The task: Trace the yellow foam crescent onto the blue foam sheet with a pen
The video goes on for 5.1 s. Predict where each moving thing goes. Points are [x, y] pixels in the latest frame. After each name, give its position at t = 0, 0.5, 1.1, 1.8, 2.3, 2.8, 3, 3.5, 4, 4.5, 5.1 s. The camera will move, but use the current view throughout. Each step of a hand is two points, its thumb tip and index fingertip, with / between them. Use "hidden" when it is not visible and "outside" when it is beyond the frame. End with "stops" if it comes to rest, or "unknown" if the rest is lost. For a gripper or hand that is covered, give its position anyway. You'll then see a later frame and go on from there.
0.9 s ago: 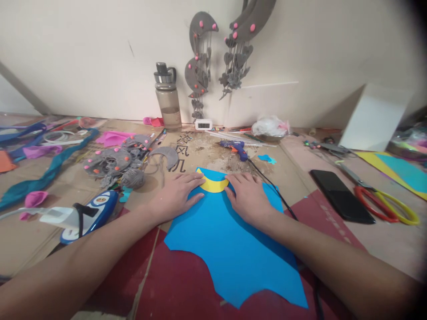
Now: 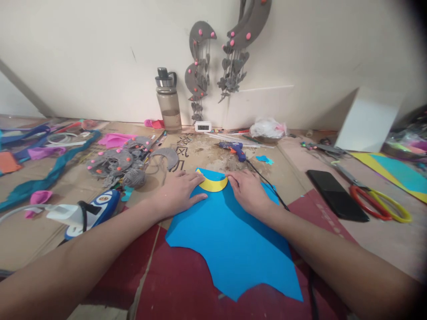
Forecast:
yellow foam crescent: [213, 186] [213, 187] [213, 186] [208, 170] [200, 172] [207, 183] [213, 185] stops
left hand: [208, 197]/[208, 181] [210, 199]/[210, 186] [214, 204]/[213, 189] [195, 175]/[194, 179] [194, 169]/[188, 167] [201, 183]/[198, 175] [209, 194]/[211, 190] [209, 194]/[211, 191] [206, 193]/[211, 191] [207, 194]/[210, 189] [208, 196]/[209, 186]
right hand: [230, 177]/[224, 178] [229, 176]/[229, 185] [227, 180]/[225, 182] [227, 177]/[216, 173] [219, 187]/[220, 174] [220, 187]/[213, 185] [231, 178]/[222, 173] [221, 189]/[216, 189] [218, 194]/[212, 192] [247, 164]/[238, 170] [223, 188]/[220, 191]

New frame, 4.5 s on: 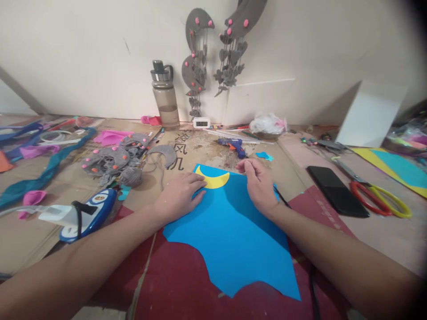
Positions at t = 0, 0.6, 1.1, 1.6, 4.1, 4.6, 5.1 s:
dark green pen: hidden hidden hidden hidden hidden [248, 123] [231, 150]
left hand: [206, 192]/[209, 187] [207, 194]/[207, 184] [208, 194]/[208, 183] [210, 197]/[210, 184] [224, 200]/[214, 184] stops
right hand: [246, 161]/[238, 168] [221, 186]/[219, 188] stops

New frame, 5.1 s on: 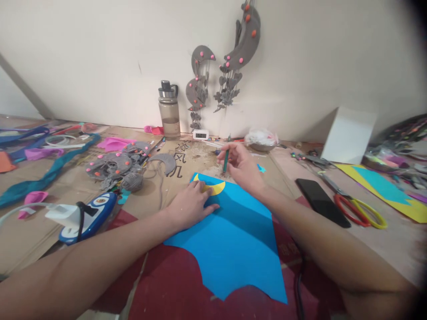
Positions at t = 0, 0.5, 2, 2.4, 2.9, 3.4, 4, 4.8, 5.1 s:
dark green pen: [226, 161] [234, 161] [214, 159] [212, 162] [211, 162] [209, 163] stops
right hand: [221, 160]/[221, 151] [226, 153]/[220, 155] [205, 156]/[206, 163] [202, 160]/[203, 168] [204, 161]/[204, 168] [201, 162]/[203, 170] [200, 164]/[201, 171] stops

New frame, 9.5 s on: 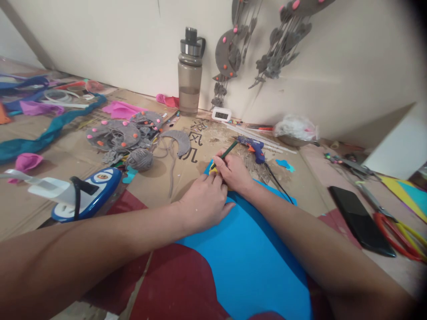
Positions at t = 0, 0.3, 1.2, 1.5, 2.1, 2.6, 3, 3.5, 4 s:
dark green pen: [228, 151] [237, 148] [231, 150] stops
left hand: [235, 204]/[223, 186] [234, 203]/[222, 188] [234, 203]/[222, 189] [235, 204]/[223, 188] [231, 195]/[216, 183] stops
right hand: [215, 156]/[215, 163] [226, 147]/[223, 155] [221, 150]/[220, 159] [223, 149]/[222, 155] [223, 149]/[222, 155] [222, 149]/[220, 157] stops

